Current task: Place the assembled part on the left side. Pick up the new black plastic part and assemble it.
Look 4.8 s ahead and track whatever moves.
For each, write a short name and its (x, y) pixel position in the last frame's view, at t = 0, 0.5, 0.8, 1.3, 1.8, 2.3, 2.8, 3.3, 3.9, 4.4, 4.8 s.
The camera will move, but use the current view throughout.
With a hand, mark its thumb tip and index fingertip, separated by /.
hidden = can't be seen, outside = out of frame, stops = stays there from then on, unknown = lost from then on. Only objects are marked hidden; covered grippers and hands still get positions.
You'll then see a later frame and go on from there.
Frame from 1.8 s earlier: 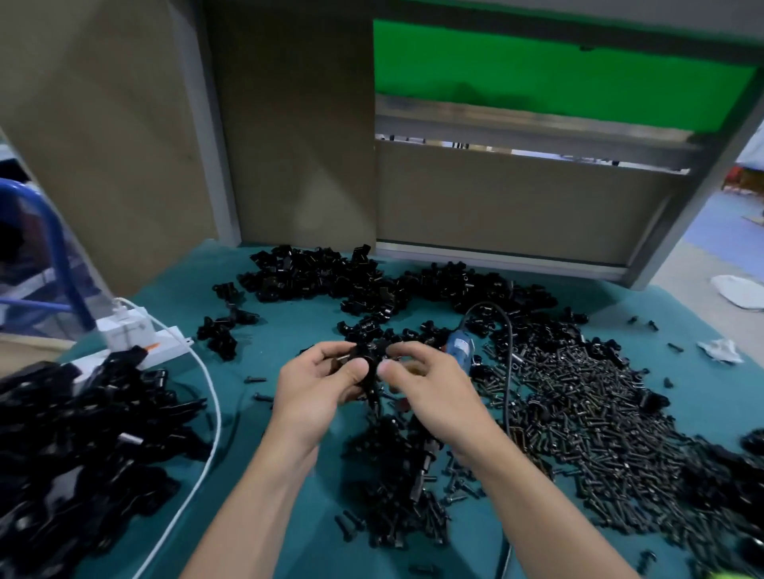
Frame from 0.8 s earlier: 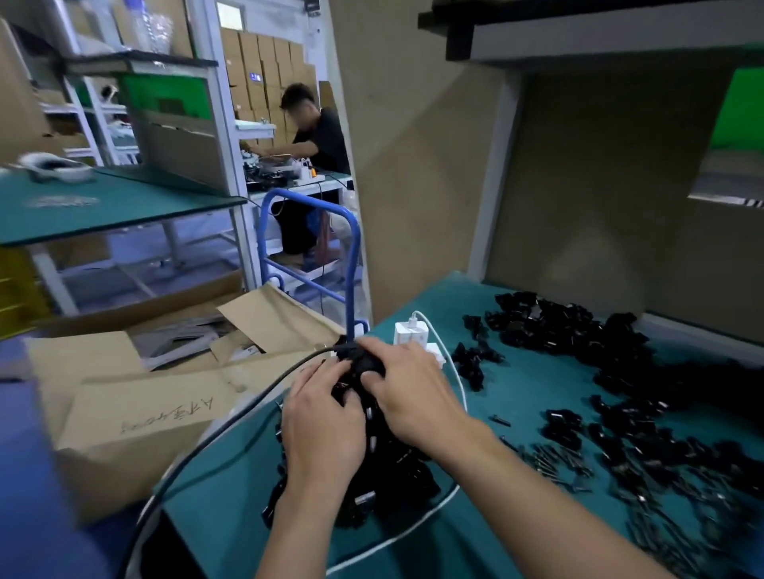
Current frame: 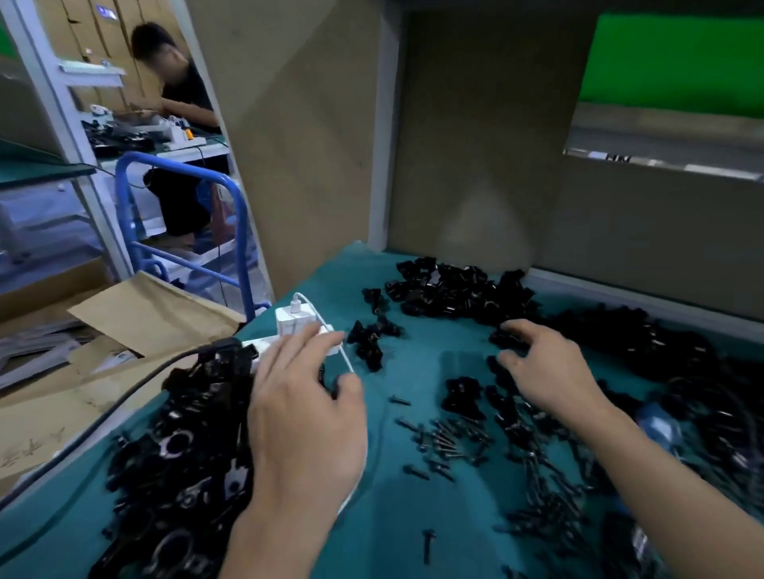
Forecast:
black plastic clamp body: hidden hidden hidden hidden (557, 407) (572, 414) (572, 424) (597, 429) (574, 424) (568, 418) (570, 416)
left hand: (341, 373)/(341, 329) (517, 362)/(489, 325) (518, 351)/(496, 329) (544, 391)/(532, 349) (577, 418)/(572, 367) (561, 406)/(586, 385) (557, 393)/(576, 398) (624, 419)/(620, 438) (565, 415)/(602, 413) (560, 412)/(597, 411) (568, 417)/(601, 407)
right hand: (500, 349)/(502, 321) (525, 340)/(539, 317) (572, 350)/(549, 318) (576, 396)/(550, 375) (617, 406)/(604, 374) (591, 444)/(594, 379) (593, 426)/(583, 412) (609, 442)/(591, 415) (671, 410)/(694, 397) (732, 430)/(710, 419) (721, 433)/(699, 421)

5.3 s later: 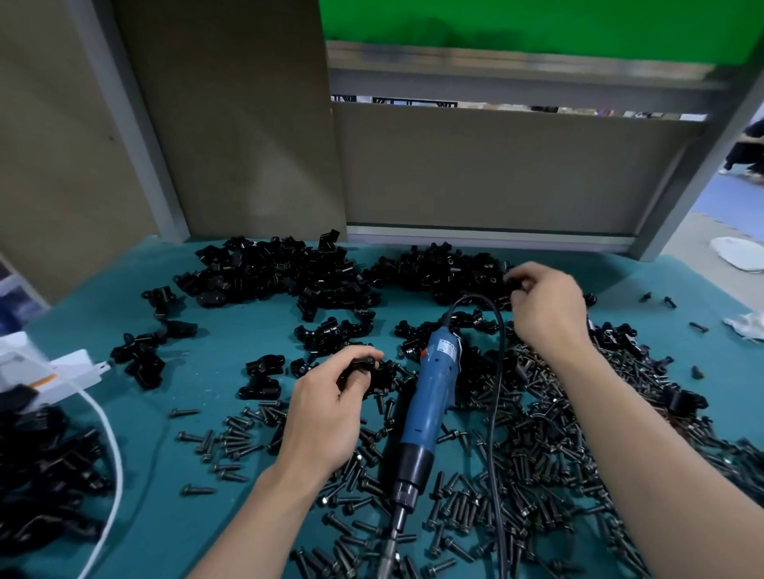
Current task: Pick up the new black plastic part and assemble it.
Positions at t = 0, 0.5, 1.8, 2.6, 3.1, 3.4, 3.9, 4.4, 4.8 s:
black plastic clamp body: (357, 372) (359, 372) (350, 377) (298, 377) (303, 376) (305, 374) (298, 379) (301, 382) (308, 383)
small black plastic clamp cap: (516, 285) (375, 351) (361, 362) (300, 365) (306, 366) (309, 364) (303, 368) (305, 372) (316, 374)
left hand: (360, 367)/(383, 356) (367, 380)/(379, 371) (342, 383)/(370, 342) (307, 372)/(296, 353) (315, 372)/(295, 349) (316, 372)/(301, 349) (313, 370)/(312, 357) (318, 375)/(314, 364) (330, 388)/(313, 355)
right hand: (523, 294)/(502, 280) (380, 358)/(353, 344) (364, 385)/(355, 342) (340, 438)/(326, 419) (356, 402)/(344, 412) (389, 429)/(365, 433) (354, 390)/(344, 398) (374, 442)/(360, 446) (353, 358)/(353, 357)

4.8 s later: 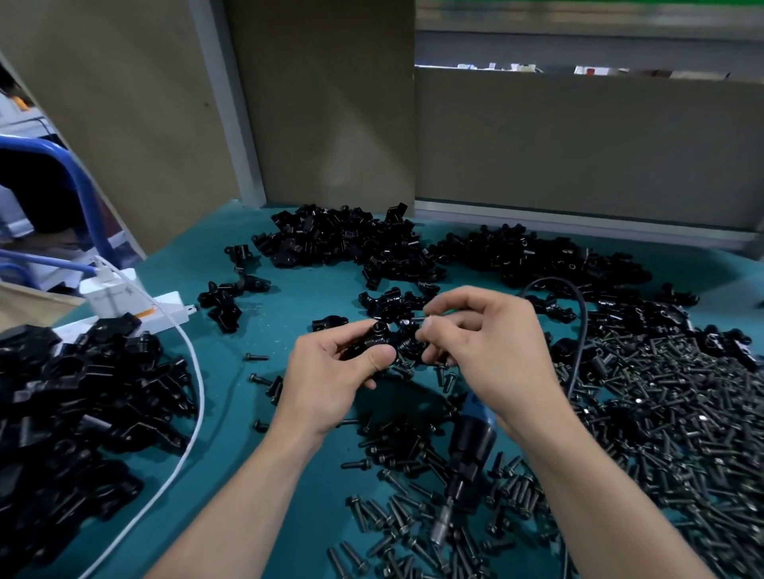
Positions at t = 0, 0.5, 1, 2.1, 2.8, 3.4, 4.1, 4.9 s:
black plastic clamp body: (374, 343) (376, 347) (378, 354) (381, 360) stops
small black plastic clamp cap: (382, 334) (386, 339) (391, 346) (394, 352) stops
dark metal screw: (421, 328) (402, 346) (407, 347) (407, 356) (409, 352) (410, 361) (405, 355) (406, 355)
left hand: (396, 349)/(380, 317) (407, 353)/(393, 320) (409, 362)/(395, 331) (412, 379)/(405, 335) (414, 371)/(409, 333) (414, 367)/(404, 326) (403, 369)/(399, 334) (403, 365)/(390, 330)
right hand: (422, 322)/(423, 319) (403, 345)/(406, 348) (409, 331)/(419, 381) (410, 350)/(412, 371) (417, 344)/(429, 390) (412, 356)/(415, 364) (409, 348)/(412, 370) (407, 343)/(412, 375)

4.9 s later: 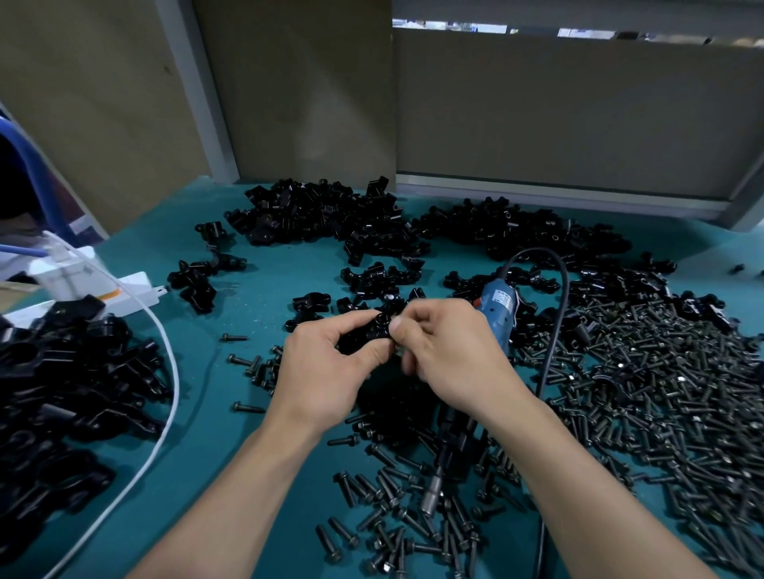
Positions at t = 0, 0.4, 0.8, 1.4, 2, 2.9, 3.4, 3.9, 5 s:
black plastic clamp body: (368, 333) (368, 334) (355, 319) (345, 316) (348, 315) (371, 322) (369, 326) (375, 331) (380, 336)
small black plastic clamp cap: (380, 326) (380, 327) (357, 307) (350, 305) (354, 306) (377, 315) (375, 318) (382, 322) (386, 328)
dark metal screw: hidden hidden hidden hidden (390, 324) (403, 313) (389, 315) (394, 318) (396, 322)
left hand: (389, 339)/(375, 304) (388, 340)/(375, 305) (358, 314)/(363, 309) (362, 323)/(353, 307) (370, 324)/(368, 300) (394, 343)/(394, 312) (396, 346)/(391, 314) (404, 350)/(399, 319) (402, 358)/(402, 333)
right hand: (392, 316)/(398, 348) (392, 312)/(399, 350) (401, 340)/(399, 357) (425, 394)/(413, 396) (392, 326)/(399, 326) (404, 313)/(409, 318) (394, 316)/(403, 338) (400, 310)/(424, 353) (401, 313)/(420, 352)

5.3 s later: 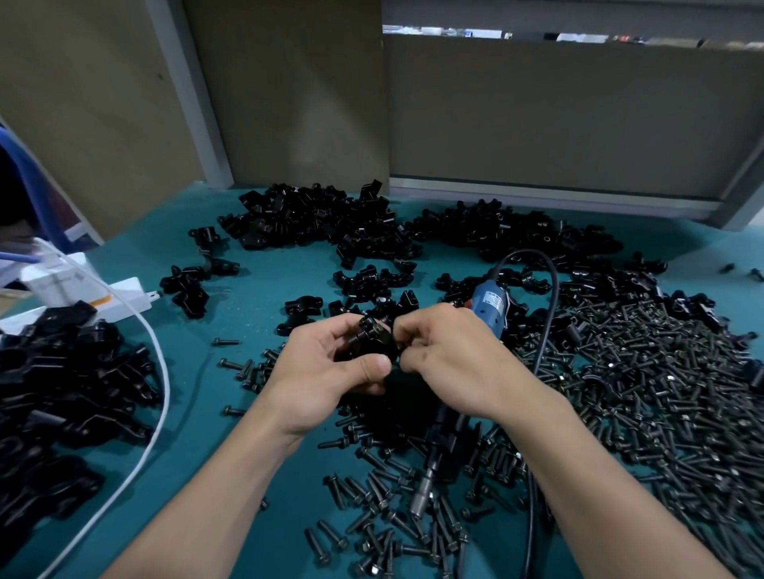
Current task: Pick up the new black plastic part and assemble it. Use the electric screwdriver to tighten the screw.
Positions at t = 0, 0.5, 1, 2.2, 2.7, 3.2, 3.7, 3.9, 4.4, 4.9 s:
blue electric screwdriver: (463, 377) (463, 377) (463, 377) (463, 364) (482, 297) (509, 270) (519, 268) (516, 263) (512, 263) (509, 266)
black plastic clamp body: (371, 340) (367, 341) (362, 335) (339, 325) (342, 323) (355, 327) (361, 334) (358, 336) stops
small black plastic clamp cap: (377, 332) (374, 333) (369, 328) (348, 319) (350, 317) (365, 321) (370, 327) (368, 329) stops
left hand: (393, 362)/(391, 339) (387, 368)/(387, 341) (384, 360)/(383, 337) (359, 332)/(357, 320) (359, 325)/(363, 324) (377, 338)/(380, 333) (381, 348)/(387, 337) (378, 350)/(385, 336) (373, 351)/(379, 338) (373, 353)/(378, 339)
right hand: (403, 353)/(402, 366) (394, 348)/(422, 374) (385, 335)/(396, 360) (443, 344)/(473, 360) (452, 286)/(459, 275) (485, 249)/(504, 251) (491, 246)/(515, 239) (482, 246)/(509, 235) (477, 248)/(505, 238) (471, 253)/(501, 240)

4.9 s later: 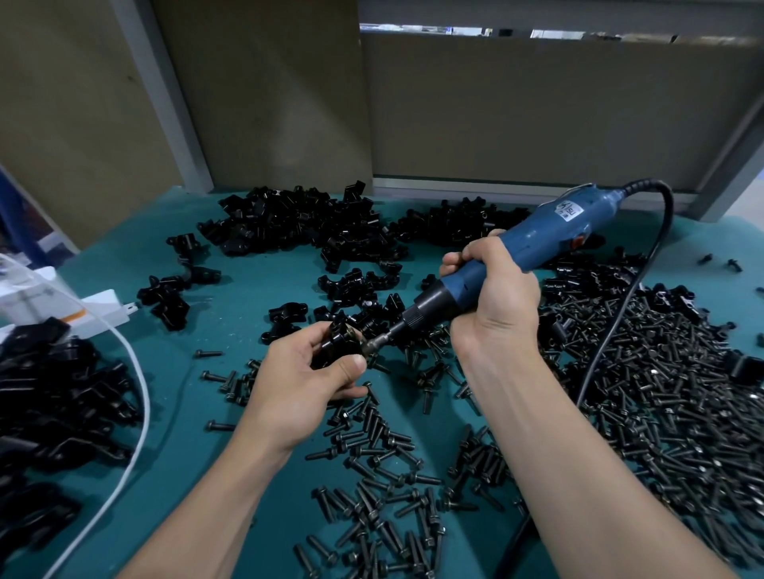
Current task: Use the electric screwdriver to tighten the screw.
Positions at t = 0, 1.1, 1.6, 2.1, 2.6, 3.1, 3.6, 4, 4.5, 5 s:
black plastic clamp body: (340, 345) (348, 371) (345, 370) (346, 365) (347, 363) (347, 366) (335, 356) stops
left hand: (359, 359)/(363, 345) (358, 339)/(372, 351) (355, 340)/(364, 352) (354, 332)/(366, 333) (352, 330)/(355, 333) (355, 338)/(362, 337) (362, 343)/(367, 343) (365, 347)/(344, 324) (359, 341)/(338, 324) (358, 342)/(347, 327)
right hand: (454, 255)/(484, 241) (464, 245)/(487, 234) (461, 244)/(489, 227) (465, 240)/(493, 225) (463, 246)/(492, 229) (461, 248)/(490, 234) (460, 254)/(489, 248) (458, 254)/(486, 246) (455, 249)/(483, 243) (452, 255)/(479, 248)

